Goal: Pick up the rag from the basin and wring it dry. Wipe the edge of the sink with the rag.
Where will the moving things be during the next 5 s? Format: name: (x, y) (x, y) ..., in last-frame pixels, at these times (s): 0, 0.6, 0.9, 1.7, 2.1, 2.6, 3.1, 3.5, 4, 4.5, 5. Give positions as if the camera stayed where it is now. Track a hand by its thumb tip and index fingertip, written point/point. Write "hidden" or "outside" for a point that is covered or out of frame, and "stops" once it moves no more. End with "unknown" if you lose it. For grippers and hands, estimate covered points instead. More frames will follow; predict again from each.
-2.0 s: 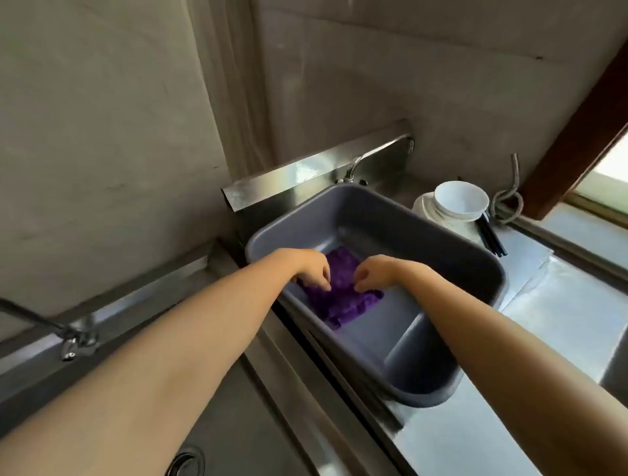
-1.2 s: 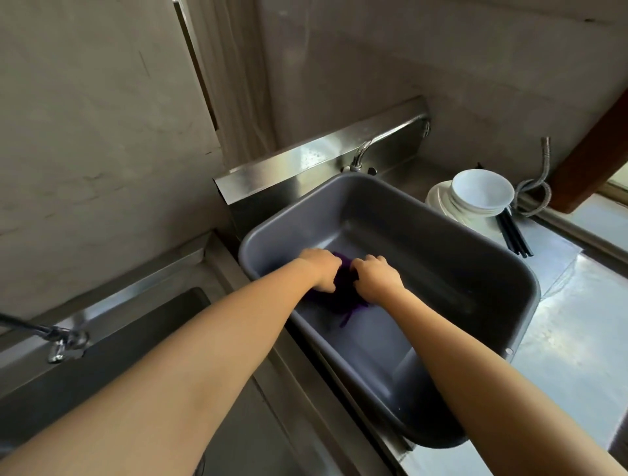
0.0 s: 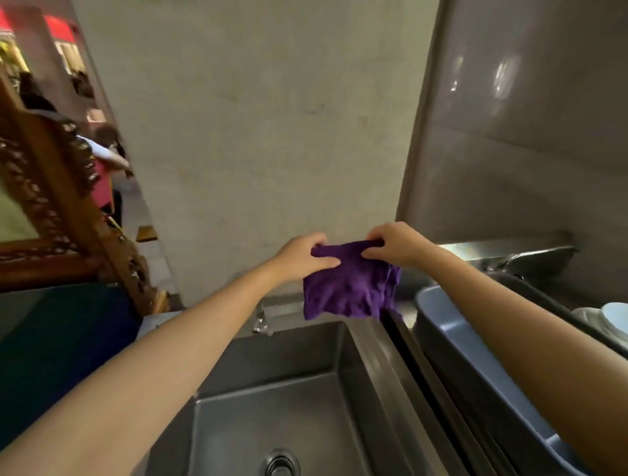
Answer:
purple rag: (350, 282) (146, 342) (117, 350) (151, 353) (160, 347) (180, 339) (192, 340) (202, 339) (175, 344) (168, 342) (160, 331)
left hand: (340, 260)/(330, 258) (121, 334)/(127, 328) (90, 341)/(96, 333) (135, 341)/(135, 343) (139, 343)/(134, 331) (144, 366)/(134, 352) (147, 365)/(139, 353) (146, 366)/(137, 353) (148, 365)/(139, 353) (146, 363)/(138, 354) (145, 363)/(133, 350)
right hand: (363, 253)/(368, 250) (166, 317)/(174, 308) (137, 325)/(145, 317) (174, 324)/(173, 323) (147, 358)/(160, 335) (187, 340)/(188, 331) (183, 343)/(192, 331) (199, 342)/(209, 329) (161, 346)/(167, 334) (147, 348)/(150, 330) (136, 332)/(137, 324)

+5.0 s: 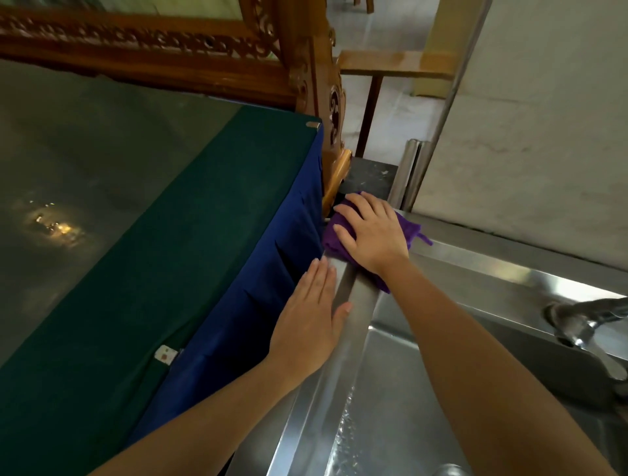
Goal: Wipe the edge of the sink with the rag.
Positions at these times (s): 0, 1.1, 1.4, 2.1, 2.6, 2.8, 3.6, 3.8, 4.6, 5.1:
purple rag: (369, 236) (330, 297) (311, 349) (283, 459) outside outside outside outside outside outside
left hand: (350, 301)/(332, 259) (309, 407)/(296, 362) outside/(274, 423) outside outside outside outside outside outside outside
right hand: (338, 225)/(339, 207) (307, 274)/(302, 276) (283, 328)/(282, 324) (250, 440)/(263, 390) outside/(241, 469) outside outside outside outside outside

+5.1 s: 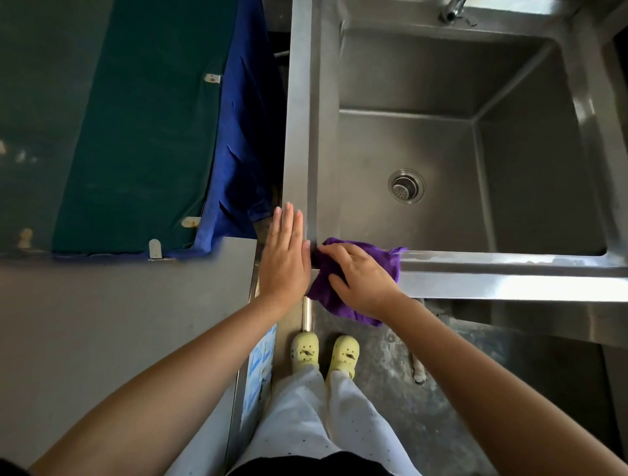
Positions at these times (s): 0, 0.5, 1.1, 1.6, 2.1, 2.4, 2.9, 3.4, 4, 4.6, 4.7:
purple rag: (358, 275) (336, 227) (329, 201) (373, 243) (413, 275) (406, 273) (463, 278) (583, 286) outside outside outside
left hand: (306, 239)/(295, 213) (304, 239)/(294, 210) (304, 239)/(294, 210) (304, 239)/(296, 211) (305, 238)/(296, 211) (355, 265)/(344, 240) (414, 276)/(394, 243) (479, 281)/(466, 244) (595, 287)/(583, 247) (587, 286)/(555, 255) (593, 283)/(555, 254)
right hand: (331, 271)/(322, 245) (329, 226)/(320, 196) (327, 210)/(318, 181) (341, 271)/(335, 258) (376, 255)/(389, 256) (366, 269)/(365, 257) (427, 265)/(436, 270) (554, 267)/(557, 276) (627, 262)/(622, 256) (619, 218)/(618, 197) (615, 210)/(617, 189)

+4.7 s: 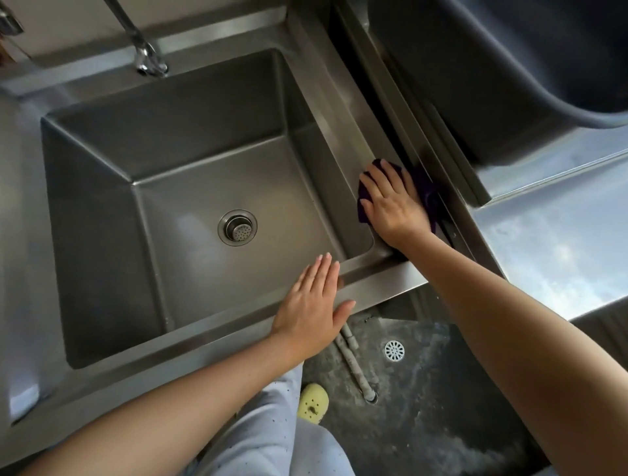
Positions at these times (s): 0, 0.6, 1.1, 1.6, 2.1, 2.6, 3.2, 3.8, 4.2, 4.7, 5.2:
purple rag: (394, 198) (374, 157) (387, 226) (364, 181) (370, 141) (364, 166) (329, 93) (308, 58) (294, 36) (281, 32) (258, 38)
left hand: (350, 293)/(327, 267) (349, 294)/(326, 267) (348, 297)/(327, 268) (350, 292)/(329, 267) (351, 225)/(335, 197) (367, 182)/(364, 145) (324, 95)/(319, 67) (305, 57)/(298, 32) (292, 38)/(284, 17) (277, 36)/(270, 15) (255, 40)/(245, 18)
right hand: (365, 199)/(365, 175) (375, 118)/(385, 105) (366, 237)/(355, 216) (335, 190)/(331, 171) (380, 129)/(386, 118) (372, 152)/(379, 130) (332, 115)/(351, 81) (316, 77)/(330, 46) (293, 54)/(315, 26) (291, 37)/(307, 16) (282, 39)/(305, 14)

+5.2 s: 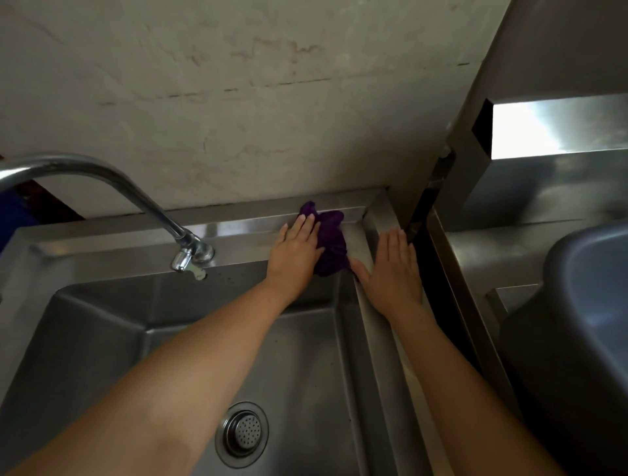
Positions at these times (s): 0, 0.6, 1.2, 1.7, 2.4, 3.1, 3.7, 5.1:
purple rag: (326, 238) (300, 242) (275, 220) (217, 234) (320, 236) (230, 245) (253, 226) (276, 232)
left hand: (321, 243)/(315, 215) (299, 243)/(298, 229) (230, 252)/(228, 237) (201, 277)/(201, 265) stops
right hand: (354, 255)/(387, 227) (303, 257)/(304, 225) (278, 219)/(275, 203) (224, 243)/(215, 234) (325, 234)/(327, 222) (240, 269)/(232, 245) (255, 221)/(246, 210) (282, 236)/(274, 231)

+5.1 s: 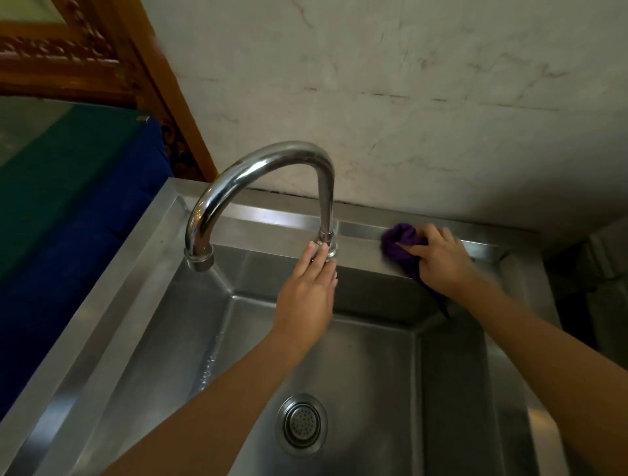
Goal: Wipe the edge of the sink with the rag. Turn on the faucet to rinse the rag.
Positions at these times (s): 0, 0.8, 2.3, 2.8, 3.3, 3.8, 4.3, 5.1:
purple rag: (403, 247) (328, 326) (249, 321) (252, 317) (266, 330) (249, 330) (264, 344) (259, 338)
chrome faucet handle: (329, 255) (329, 255) (318, 254) (316, 254) (321, 258) stops
left hand: (333, 275)/(330, 263) (281, 305)/(284, 293) (240, 322)/(252, 315) (243, 317)/(255, 309) (254, 322)/(265, 319) (218, 324)/(233, 325) (254, 310)/(263, 322) (240, 339)/(250, 335)
right hand: (411, 254)/(399, 245) (344, 317)/(334, 303) (317, 250)/(315, 262) (317, 247)/(311, 266) (299, 292)/(295, 302) (260, 309)/(259, 301) (264, 290)/(271, 304) (270, 316)/(263, 310)

